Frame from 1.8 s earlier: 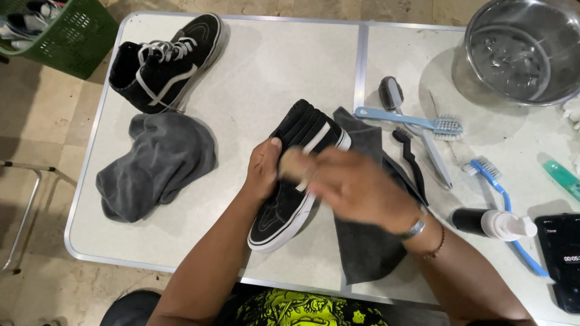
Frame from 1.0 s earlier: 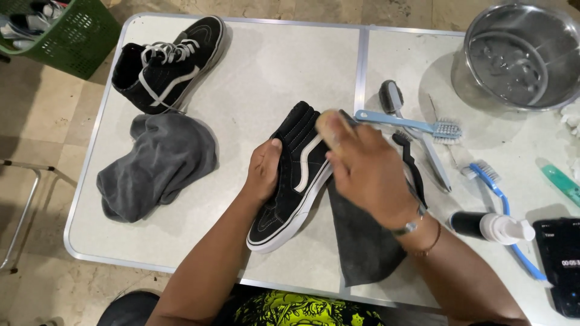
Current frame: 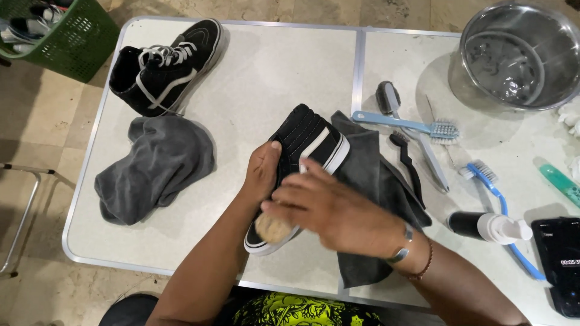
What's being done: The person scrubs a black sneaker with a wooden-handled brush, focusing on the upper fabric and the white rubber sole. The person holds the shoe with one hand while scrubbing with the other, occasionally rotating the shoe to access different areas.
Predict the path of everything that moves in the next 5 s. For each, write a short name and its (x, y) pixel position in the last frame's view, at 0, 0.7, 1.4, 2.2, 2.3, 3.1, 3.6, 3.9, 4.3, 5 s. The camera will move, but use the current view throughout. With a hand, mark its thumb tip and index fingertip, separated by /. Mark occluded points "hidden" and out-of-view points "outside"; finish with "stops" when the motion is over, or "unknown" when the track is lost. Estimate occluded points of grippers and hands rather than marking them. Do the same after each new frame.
black high-top sneaker without laces: (291, 172) (286, 173) (289, 181) (294, 166) (291, 163) (290, 181) (291, 180) (285, 193) (287, 186) (292, 181)
wooden-handled scrub brush: (277, 223) (298, 183) (316, 148) (267, 238) (273, 229) (317, 141) (324, 132) (289, 174) (297, 162) (326, 126)
left hand: (276, 143)/(268, 164) (277, 145)/(270, 165) (278, 145)/(271, 166) (277, 144)/(269, 166) (279, 146)/(270, 167) (280, 146)/(272, 167) (273, 142)/(279, 168) stops
right hand: (319, 207)/(268, 206) (329, 178)/(284, 173) (342, 152)/(303, 141) (298, 209)/(258, 220) (294, 208)/(261, 214) (343, 144)/(306, 138) (314, 158)/(309, 130) (292, 191)/(281, 165) (300, 179)/(293, 161) (314, 152)/(313, 123)

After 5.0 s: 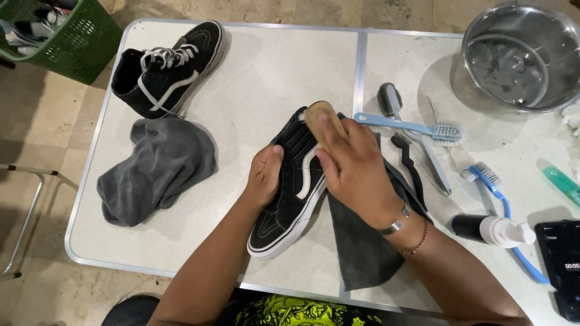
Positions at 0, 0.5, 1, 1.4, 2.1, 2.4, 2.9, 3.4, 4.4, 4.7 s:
black high-top sneaker without laces: (293, 183) (292, 182) (289, 183) (291, 182) (291, 182) (286, 187) (286, 188) (287, 186) (290, 182) (284, 191)
wooden-handled scrub brush: (327, 129) (318, 139) (304, 151) (321, 133) (310, 140) (299, 163) (296, 165) (296, 161) (320, 136) (296, 171)
right hand: (315, 154)/(314, 126) (309, 163)/(306, 134) (301, 177)/(295, 154) (313, 158)/(313, 128) (306, 165)/(300, 137) (296, 181)/(290, 148) (296, 184)/(292, 156) (296, 182)/(293, 160) (315, 159)/(310, 131) (295, 190)/(287, 157)

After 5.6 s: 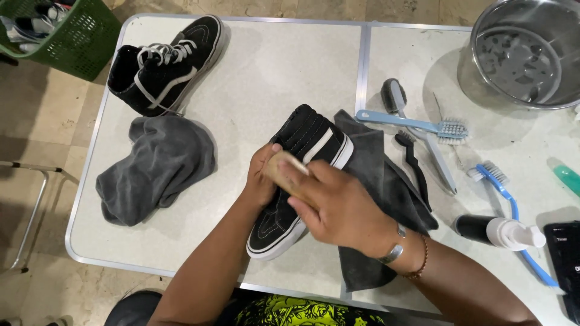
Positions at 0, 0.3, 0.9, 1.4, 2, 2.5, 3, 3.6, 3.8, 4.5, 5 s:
black high-top sneaker without laces: (285, 195) (291, 180) (289, 190) (289, 196) (289, 194) (289, 196) (294, 182) (294, 180) (288, 200) (295, 181) (293, 181)
wooden-handled scrub brush: (291, 177) (311, 144) (297, 170) (295, 178) (294, 173) (293, 175) (311, 147) (331, 130) (293, 183) (322, 139) (327, 134)
right hand: (293, 197)/(291, 175) (308, 173)/(301, 146) (298, 191)/(295, 168) (296, 198)/(292, 179) (301, 196)/(290, 172) (297, 201)/(298, 189) (310, 175)/(306, 160) (325, 155)/(319, 123) (298, 200)/(291, 181) (316, 167)/(311, 143) (321, 161)/(313, 138)

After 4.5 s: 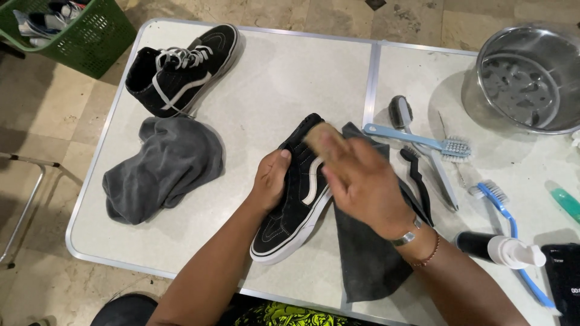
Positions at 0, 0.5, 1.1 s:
wooden-handled scrub brush: (330, 149) (335, 143) (316, 158)
right hand: (322, 175)/(319, 152) (327, 170)/(322, 147) (314, 188)/(311, 163)

